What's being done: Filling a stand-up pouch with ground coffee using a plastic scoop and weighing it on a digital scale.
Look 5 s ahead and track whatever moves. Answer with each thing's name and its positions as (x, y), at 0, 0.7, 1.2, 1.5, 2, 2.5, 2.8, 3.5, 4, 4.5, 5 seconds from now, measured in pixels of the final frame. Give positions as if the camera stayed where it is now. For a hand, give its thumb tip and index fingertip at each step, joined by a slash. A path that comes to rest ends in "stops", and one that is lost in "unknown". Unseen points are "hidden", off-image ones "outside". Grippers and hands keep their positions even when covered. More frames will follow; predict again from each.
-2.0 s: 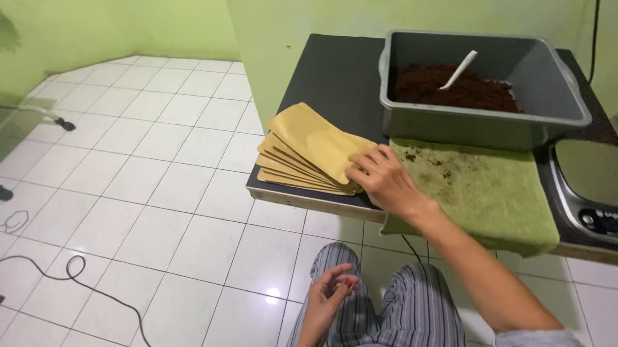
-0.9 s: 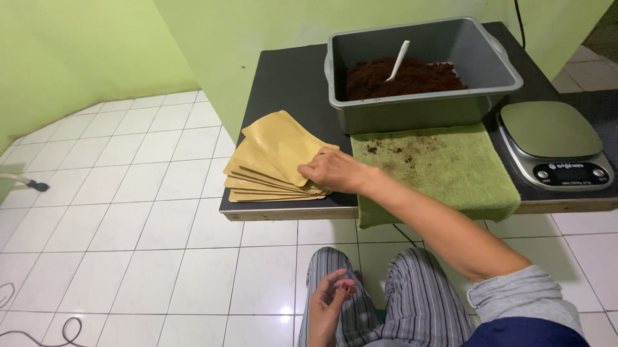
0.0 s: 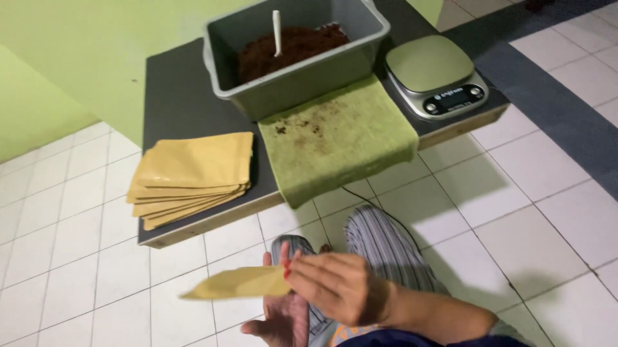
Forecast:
kraft paper stand-up pouch: (243, 282) (296, 275) (296, 278) (298, 279) (300, 290) (300, 296) (303, 290) (317, 286) (313, 285) (297, 288) (295, 291)
left hand: (245, 329)/(271, 255) (273, 282)/(311, 253) (275, 280)/(315, 254) (268, 284)/(312, 254) (266, 275)/(306, 251) (267, 283)/(305, 261) (261, 282)/(299, 262) (294, 275)/(296, 283) (290, 274)/(294, 277) (261, 287)/(295, 267) (263, 272)/(299, 254)
right hand: (300, 292)/(287, 276) (323, 285)/(315, 278) (315, 288)/(314, 283) (318, 299)/(313, 300) (324, 304)/(316, 307) (318, 315)/(319, 313) (324, 306)/(324, 300) (334, 306)/(335, 308) (327, 316)/(333, 317) (332, 311)/(319, 314) (326, 333)/(318, 319)

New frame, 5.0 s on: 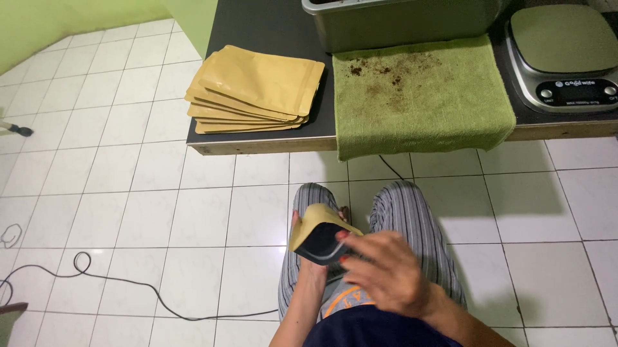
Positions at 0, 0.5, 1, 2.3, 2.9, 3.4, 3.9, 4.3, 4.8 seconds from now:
kraft paper stand-up pouch: (322, 231) (337, 219) (367, 196) (357, 202) (333, 220) (282, 134) (312, 60) (332, 135) (340, 120)
left hand: (292, 205)/(330, 200) (308, 214)/(350, 210) (338, 213)/(343, 202) (344, 235)/(315, 199) (393, 242)/(299, 197) (343, 158)/(282, 116) (367, 82)/(287, 53) (364, 146)/(332, 130) (359, 158)/(315, 137)
right hand: (347, 279)/(344, 263) (372, 218)/(360, 216) (386, 211)/(375, 213) (384, 233)/(391, 242) (376, 246)/(368, 225) (403, 209)/(403, 191) (434, 56)/(424, 58) outside outside

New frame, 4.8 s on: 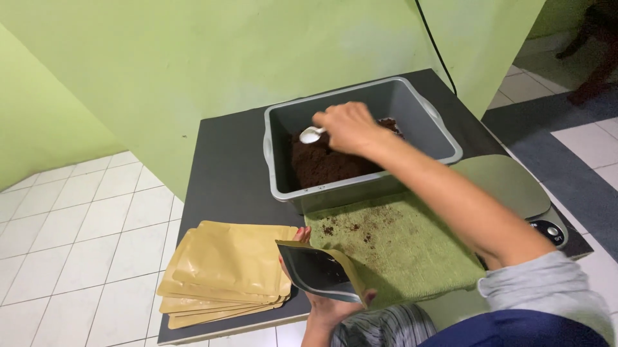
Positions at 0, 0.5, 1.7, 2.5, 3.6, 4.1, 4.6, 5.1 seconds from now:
kraft paper stand-up pouch: (324, 273) (326, 275) (337, 249) (339, 224) (345, 224) (345, 226) (345, 227) (324, 232)
white plastic spoon: (318, 132) (335, 140) (359, 138) (378, 126) (369, 179) (366, 203) (367, 201) (388, 119)
left hand: (352, 312)/(302, 298) (367, 326)/(293, 302) (375, 275)/(288, 245) (368, 256)/(287, 231) (370, 257)/(295, 229) (373, 260)/(296, 232) (374, 260)/(297, 232) (359, 259)/(278, 245)
right hand: (338, 129)/(324, 128) (351, 133)/(342, 133) (381, 133)/(367, 138) (404, 115)/(390, 122) (392, 167)/(381, 173) (397, 206)/(389, 203) (413, 204)/(396, 203) (424, 123)/(407, 121)

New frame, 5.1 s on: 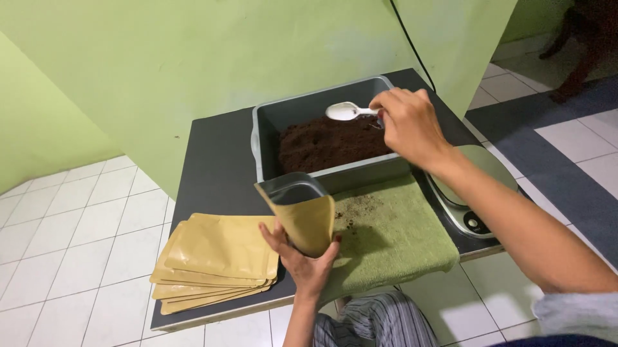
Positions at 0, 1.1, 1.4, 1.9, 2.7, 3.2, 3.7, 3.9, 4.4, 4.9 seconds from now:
kraft paper stand-up pouch: (302, 215) (305, 222) (308, 211) (311, 202) (314, 204) (312, 204) (317, 205) (319, 203) (303, 215) (296, 219)
white plastic spoon: (357, 111) (339, 140) (342, 134) (351, 117) (331, 151) (323, 166) (329, 176) (331, 175) (348, 119) (326, 135)
left hand: (335, 239)/(260, 226) (332, 242)/(266, 225) (336, 236)/(264, 220) (338, 230)/(265, 215) (341, 231)/(268, 214) (341, 231)/(268, 214) (342, 233)/(270, 214) (342, 234)/(271, 214) (329, 243)/(268, 221) (327, 244)/(266, 222)
right hand: (388, 113)/(374, 112) (352, 132)/(353, 134) (363, 129)/(348, 134) (371, 111)/(359, 116) (356, 139)/(347, 148) (356, 156)/(341, 161) (354, 172)/(349, 173) (358, 170)/(350, 172) (369, 121)/(359, 119) (329, 132)/(339, 131)

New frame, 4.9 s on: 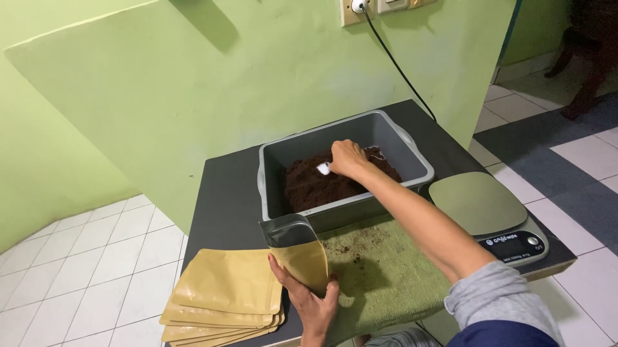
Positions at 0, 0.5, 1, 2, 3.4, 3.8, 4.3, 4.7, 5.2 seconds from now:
kraft paper stand-up pouch: (299, 254) (299, 252) (301, 250) (310, 243) (316, 241) (318, 241) (318, 241) (308, 247) (311, 249)
white plastic spoon: (328, 168) (311, 186) (351, 163) (341, 153) (322, 205) (318, 215) (328, 195) (370, 159) (357, 173)
left hand: (331, 278)/(269, 257) (330, 276)/(270, 256) (332, 277)/(272, 256) (337, 271)/(271, 252) (342, 269)/(272, 253) (343, 270)/(274, 253) (342, 271)/(272, 254) (334, 274)/(270, 254) (338, 276)/(272, 256)
right hand: (331, 165)/(340, 164) (324, 181)/(317, 182) (361, 161)/(365, 160) (366, 148)/(351, 152) (354, 194)/(338, 197) (364, 209)/(343, 209) (370, 186)/(354, 188) (397, 156)/(384, 154) (371, 165)/(370, 169)

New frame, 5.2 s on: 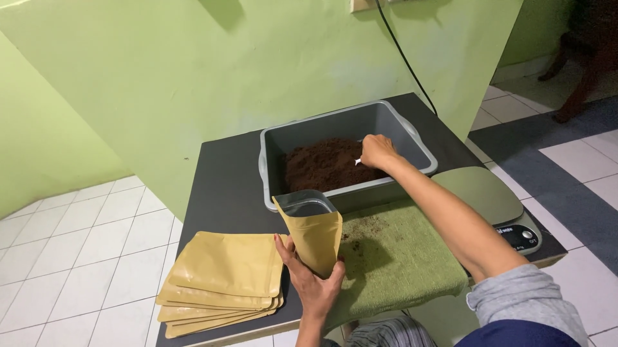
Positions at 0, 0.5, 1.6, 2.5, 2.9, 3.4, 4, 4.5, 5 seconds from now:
kraft paper stand-up pouch: (313, 232) (311, 230) (320, 221) (322, 222) (323, 221) (327, 220) (318, 231) (315, 238) (315, 238)
white plastic spoon: (358, 161) (351, 157) (351, 153) (335, 178) (335, 181) (332, 197) (374, 174) (379, 166) (378, 164)
left hand: (338, 260)/(274, 238) (338, 260)/(275, 237) (343, 252)/(273, 236) (344, 253)/(275, 235) (347, 252)/(278, 232) (346, 256)/(278, 233) (348, 264)/(272, 240) (208, 168)/(155, 165) (228, 154)/(209, 122)
right hand: (372, 154)/(371, 158) (369, 149)/(360, 158) (376, 143)/(369, 148) (362, 165)/(355, 174) (359, 172)/(356, 176) (361, 188)/(350, 196) (401, 185)/(395, 180) (401, 177)/(398, 173) (406, 168)/(398, 166)

